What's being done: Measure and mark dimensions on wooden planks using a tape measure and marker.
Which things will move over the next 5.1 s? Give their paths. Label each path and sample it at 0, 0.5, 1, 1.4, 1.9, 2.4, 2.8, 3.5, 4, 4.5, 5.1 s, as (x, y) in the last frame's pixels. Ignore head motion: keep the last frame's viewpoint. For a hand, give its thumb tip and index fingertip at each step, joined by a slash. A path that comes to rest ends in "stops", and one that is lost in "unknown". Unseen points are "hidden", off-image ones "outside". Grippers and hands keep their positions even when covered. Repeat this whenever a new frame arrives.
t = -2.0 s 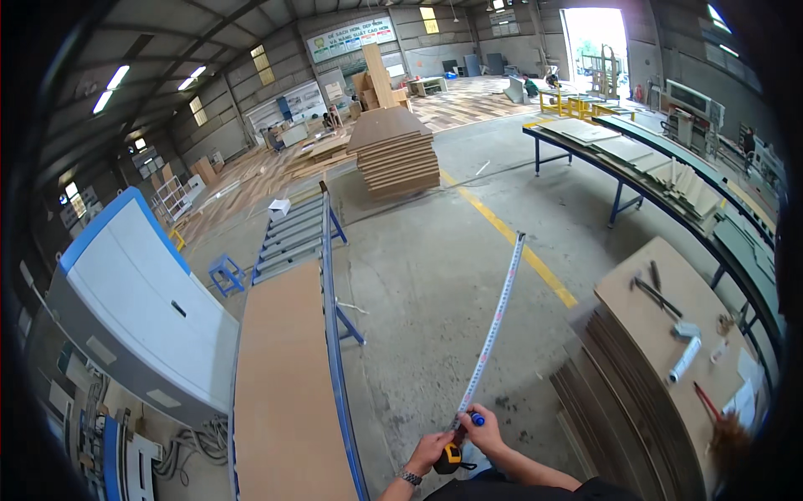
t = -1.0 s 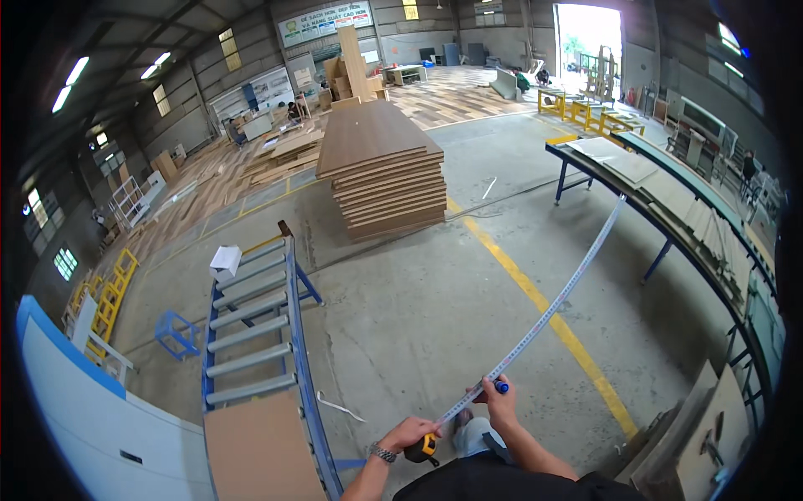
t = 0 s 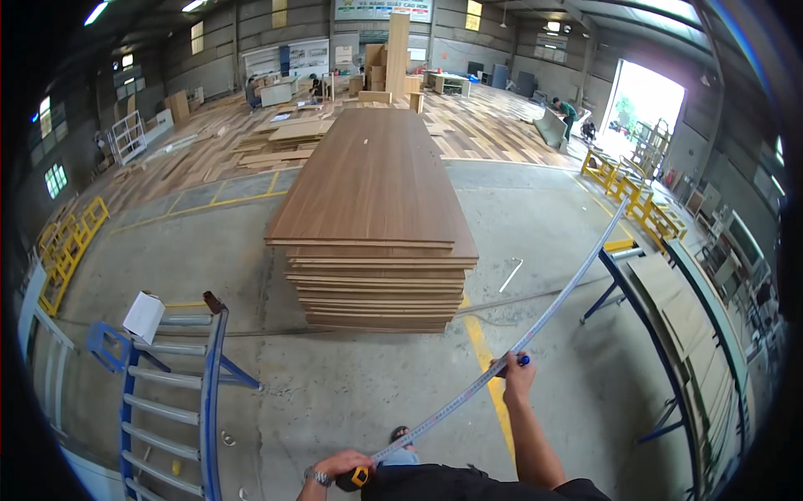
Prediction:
yellow and black tape measure: (355, 477) (385, 374) (398, 331) (407, 301) (416, 268) (426, 246) (429, 244) (437, 277) stops
blue marker pen: (523, 359) (460, 255) (427, 206) (414, 189) (422, 207) (433, 214) stops
left hand: (371, 461)/(373, 470) (387, 369)/(393, 380) (426, 293)/(425, 299) (429, 317)/(431, 331) (413, 260)/(419, 269) (421, 234)/(428, 241) (423, 232)/(429, 239) (427, 264)/(430, 274) stops
right hand: (510, 352)/(510, 356) (450, 252)/(452, 255) (420, 204)/(422, 205) (413, 190)/(414, 192) (420, 210)/(418, 202) (434, 221)/(430, 208) stops

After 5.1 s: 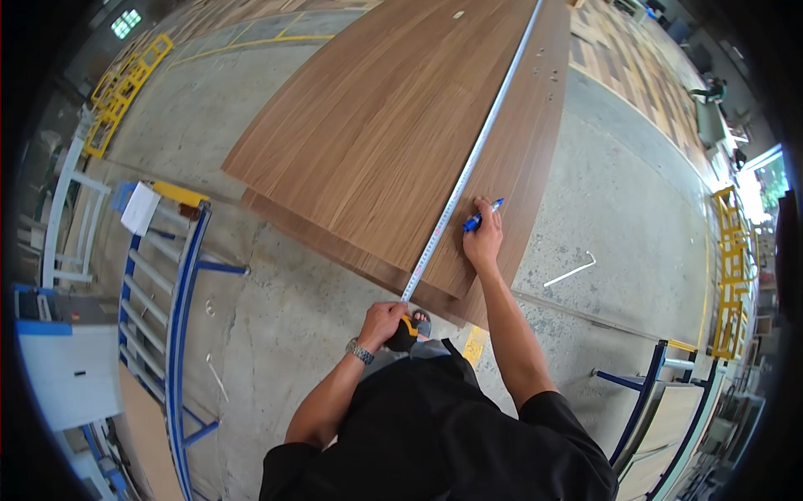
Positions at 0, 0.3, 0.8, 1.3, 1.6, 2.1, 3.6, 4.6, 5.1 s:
yellow and black tape measure: (403, 332) (404, 332) (408, 346) (470, 347) (465, 356) (453, 379) (457, 368) (466, 356) (471, 362)
blue marker pen: (481, 217) (480, 215) (493, 215) (533, 197) (529, 205) (515, 231) (531, 222) (519, 212) (517, 237)
left hand: (404, 305)/(406, 314) (406, 302)/(412, 313) (412, 318)/(417, 324) (464, 319)/(469, 326) (460, 332)/(465, 339) (443, 359)/(444, 364) (455, 346)/(446, 357) (456, 335)/(461, 341) (470, 344)/(475, 349)
right hand: (474, 220)/(478, 203) (476, 220)/(479, 199) (486, 209)/(492, 203) (524, 196)/(534, 193) (523, 207)/(530, 202) (516, 227)/(519, 222) (518, 221)/(525, 212) (513, 210)/(519, 210) (507, 233)/(515, 232)

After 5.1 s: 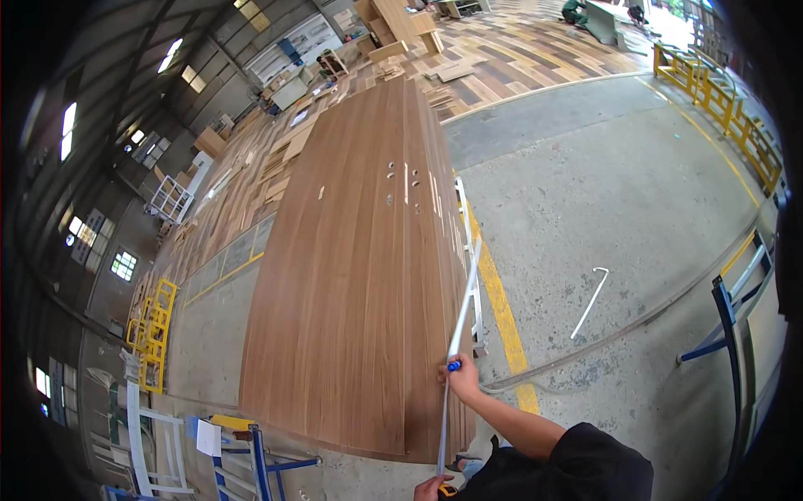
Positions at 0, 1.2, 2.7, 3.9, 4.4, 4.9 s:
yellow and black tape measure: (447, 491) outside hidden hidden hidden hidden
blue marker pen: (454, 366) hidden outside hidden hidden hidden
left hand: (440, 478)/(451, 478) outside unknown
right hand: (442, 369)/(449, 363) outside outside unknown

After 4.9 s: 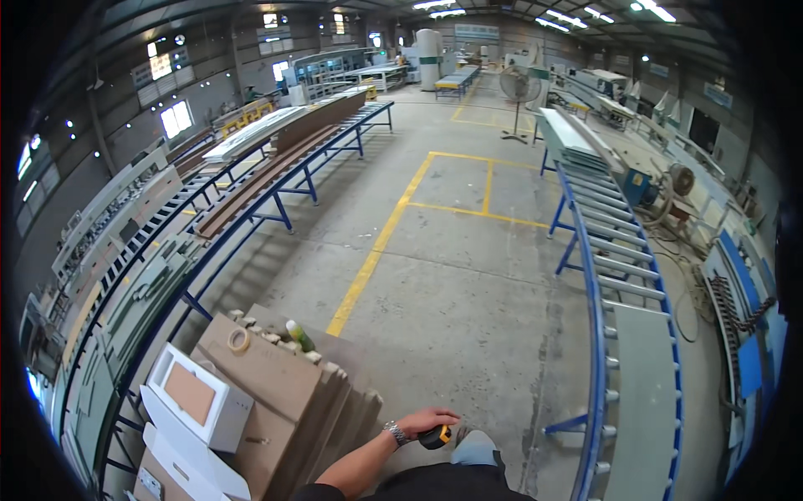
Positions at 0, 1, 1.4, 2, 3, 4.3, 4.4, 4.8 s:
yellow and black tape measure: (435, 436) (404, 241) (363, 208) (311, 191) (254, 179) (244, 171) (248, 174) (255, 179)
blue marker pen: (478, 426) (416, 223) (369, 196) (344, 156) (306, 153) (299, 151) (298, 154) (298, 159)
left hand: (454, 422)/(459, 422) (404, 221)/(406, 239) (367, 194)/(367, 203) (312, 198)/(315, 202) (257, 192)/(259, 194) (245, 182)/(246, 184) (251, 181)/(251, 183) (259, 181)/(259, 183)
right hand: (503, 481)/(505, 480) (408, 227)/(411, 222) (367, 201)/(366, 196) (338, 156)/(341, 157) (301, 155)/(303, 154) (296, 153)/(297, 151) (296, 155)/(297, 154) (297, 160)/(298, 159)

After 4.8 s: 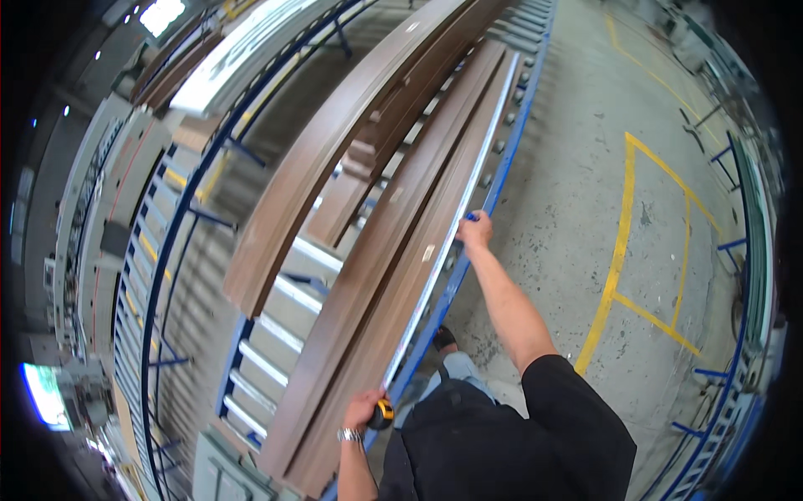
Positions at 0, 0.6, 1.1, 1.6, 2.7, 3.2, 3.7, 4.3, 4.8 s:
yellow and black tape measure: (380, 413) (366, 426) (338, 469) (320, 497) (332, 490) (322, 489) (316, 486) (321, 465) (337, 392)
blue marker pen: (472, 218) (496, 334) (482, 387) (466, 375) (431, 383) (408, 357) (393, 347) (392, 358) (483, 406)
left hand: (383, 390)/(389, 399) (362, 409)/(362, 411) (331, 457)/(333, 462) (311, 488)/(313, 492) (330, 478)/(334, 477) (327, 474)/(333, 476) (323, 465)/(329, 467) (322, 449)/(328, 453) (336, 375)/(342, 381)
right hand: (467, 221)/(471, 218) (493, 337)/(491, 334) (474, 389)/(473, 390) (458, 378)/(459, 376) (419, 386)/(422, 384) (391, 356)/(388, 353) (378, 348)/(382, 339) (379, 360)/(382, 354) (472, 407)/(475, 403)

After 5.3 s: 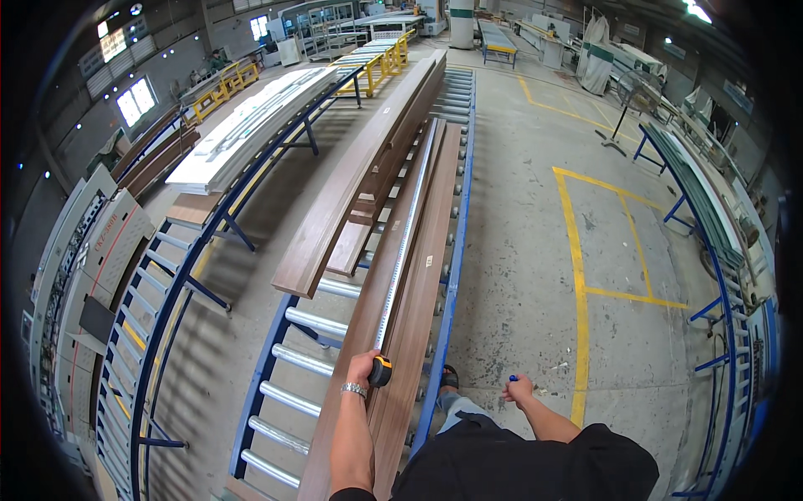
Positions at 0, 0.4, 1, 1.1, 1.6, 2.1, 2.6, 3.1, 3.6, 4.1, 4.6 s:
yellow and black tape measure: (380, 371) (380, 368) (369, 390) (358, 415) outside outside stops
blue marker pen: (513, 378) (510, 378) (511, 378) (511, 379) (503, 359) (468, 355) (480, 359) (476, 359) (479, 362) stops
left hand: (378, 349)/(384, 357) (379, 346)/(383, 352) (364, 371)/(365, 378) (351, 398)/(349, 404) outside outside stops
right hand: (508, 385)/(509, 380) (503, 384)/(505, 379) (504, 384)/(506, 380) (505, 384)/(506, 381) (496, 370)/(495, 366) (463, 364)/(460, 358) (474, 368)/(472, 361) (472, 368)/(469, 360) (474, 369)/(471, 363) (475, 379)/(472, 373) (475, 378)/(471, 371)

